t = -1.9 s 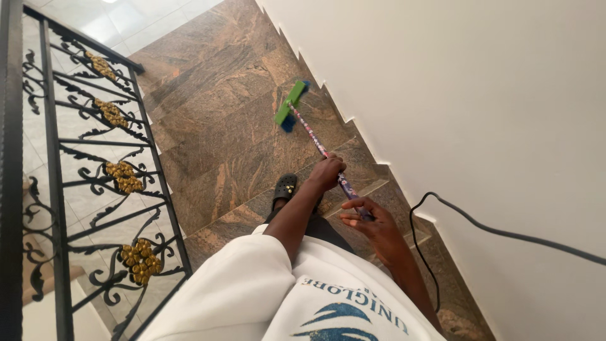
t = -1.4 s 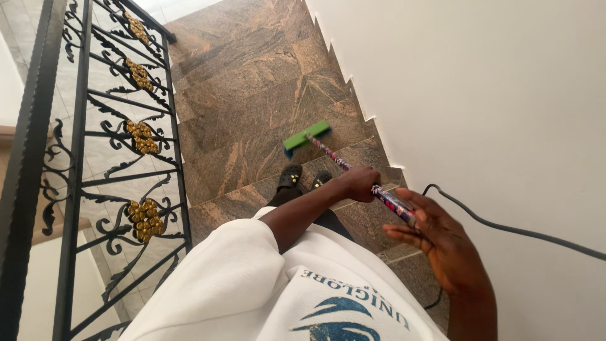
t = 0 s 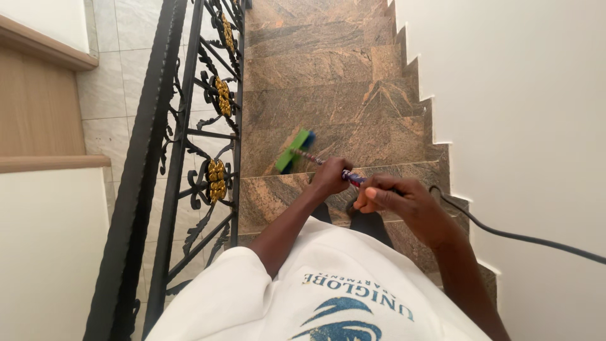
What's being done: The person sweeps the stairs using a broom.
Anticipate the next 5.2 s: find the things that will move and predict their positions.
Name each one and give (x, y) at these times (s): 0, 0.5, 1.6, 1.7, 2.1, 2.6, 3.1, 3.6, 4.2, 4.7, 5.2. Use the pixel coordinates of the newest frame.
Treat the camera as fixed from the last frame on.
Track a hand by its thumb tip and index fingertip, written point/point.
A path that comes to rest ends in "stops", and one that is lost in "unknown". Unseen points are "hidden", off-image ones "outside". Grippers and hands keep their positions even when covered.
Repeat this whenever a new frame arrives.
green broom with floral handle: (319, 162) (323, 153) (355, 144) (355, 143) (345, 117) (350, 110) (379, 152) (357, 141) (389, 140) (401, 112) (401, 92)
left hand: (347, 179)/(347, 177) (350, 174)/(350, 172) (367, 172)/(375, 169) (368, 174)/(373, 171) (357, 142)/(361, 136) (377, 147)/(364, 142) (396, 192)/(400, 190) (365, 172)/(363, 169) (399, 183)/(399, 185) (396, 147)/(396, 149) (407, 132)/(400, 131)
right hand: (372, 189)/(362, 203) (375, 207)/(367, 211) (391, 184)/(391, 169) (390, 188)/(396, 171) (367, 158)/(364, 146) (381, 176)/(380, 158) (430, 206)/(418, 192) (369, 201)/(364, 195) (446, 238)/(434, 223) (432, 156)/(425, 156) (443, 167)/(436, 167)

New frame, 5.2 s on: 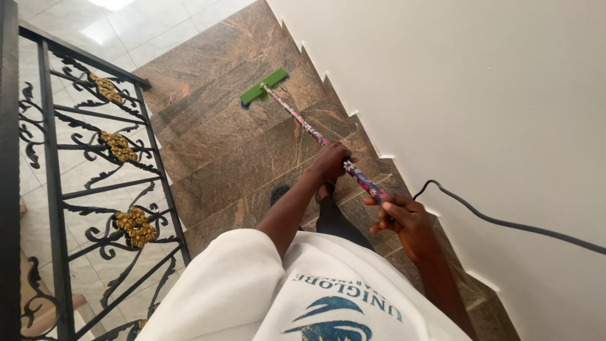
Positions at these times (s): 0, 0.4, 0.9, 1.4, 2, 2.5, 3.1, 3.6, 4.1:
green broom with floral handle: (321, 140) (331, 155) (319, 145) (321, 145) (354, 162) (331, 144) (318, 181) (294, 172) (285, 212)
left hand: (352, 162)/(346, 164) (365, 178)/(368, 180) (343, 171)/(341, 171) (356, 168)/(346, 172) (377, 186)/(378, 189) (362, 166)/(352, 169) (357, 188)/(358, 190) (333, 177)/(327, 181) (339, 190)/(335, 197)
right hand: (387, 203)/(381, 206) (410, 190)/(397, 208) (358, 181)/(354, 188) (383, 210)/(378, 213) (416, 207)/(410, 212) (381, 217)/(379, 217) (370, 203)/(366, 216) (335, 233)/(349, 242) (336, 231)/(332, 230)

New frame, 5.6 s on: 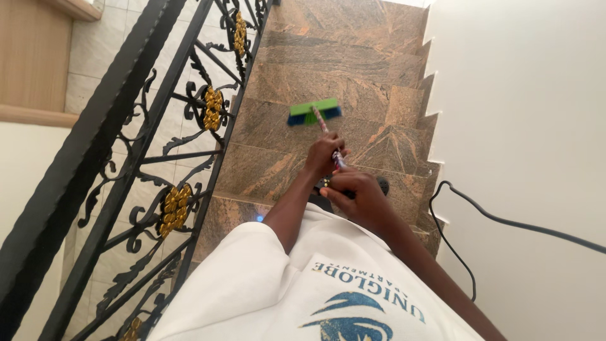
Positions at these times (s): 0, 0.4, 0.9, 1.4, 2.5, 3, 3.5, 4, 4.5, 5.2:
green broom with floral handle: (327, 134) (332, 109) (277, 126) (291, 122) (319, 133) (348, 117) (361, 130) (356, 115) (328, 100) (296, 98)
left hand: (349, 153)/(341, 153) (365, 118)/(367, 118) (308, 138)/(311, 136) (335, 129)/(323, 132) (362, 135)/(354, 145) (367, 136)/(359, 141) (405, 130)/(396, 141) (377, 135)/(371, 138) (372, 106)/(368, 109) (335, 107)/(332, 108)
right hand: (324, 194)/(347, 198) (403, 135)/(388, 153) (338, 132)/(335, 137) (330, 113)/(329, 134) (364, 120)/(367, 142) (312, 185)/(323, 189) (395, 141)/(394, 149) (334, 177)/(346, 181) (442, 85)/(416, 103) (335, 83)/(333, 105)

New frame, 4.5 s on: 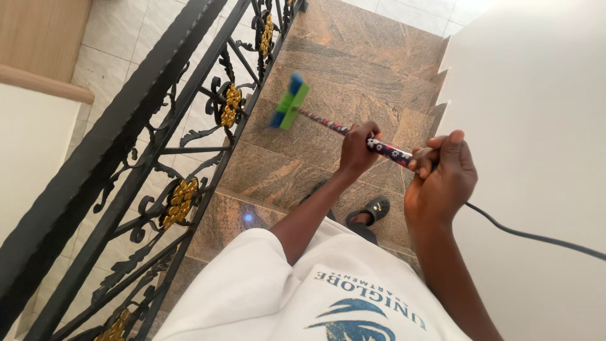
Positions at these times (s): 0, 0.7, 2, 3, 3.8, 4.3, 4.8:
green broom with floral handle: (341, 130) (306, 121) (404, 172) (435, 162) (406, 109) (429, 119) (401, 144)
left hand: (381, 136)/(377, 139) (341, 131)/(339, 132) (397, 208)/(400, 206) (457, 193)/(440, 194) (405, 142)/(405, 142) (418, 155)/(421, 153) (404, 178)/(402, 174)
right hand: (464, 137)/(435, 150) (350, 114)/(346, 135) (407, 227)/(403, 224) (496, 218)/(482, 229) (431, 137)/(430, 145) (442, 179)/(439, 189) (441, 178)/(432, 172)

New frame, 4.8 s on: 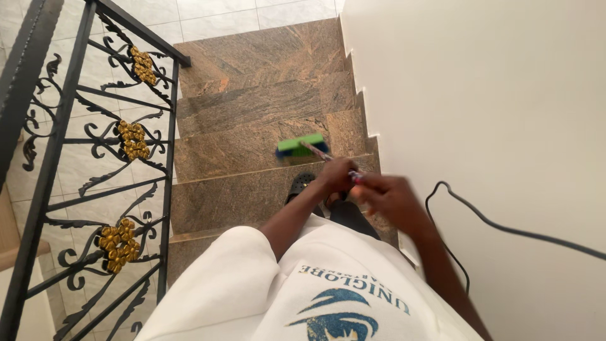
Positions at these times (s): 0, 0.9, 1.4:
green broom with floral handle: (328, 158) (392, 180) (383, 151)
left hand: (356, 182)/(353, 179) (421, 205)/(413, 206) (400, 189)/(399, 187)
right hand: (357, 186)/(352, 181) (440, 221)/(438, 228) (426, 239)/(426, 243)

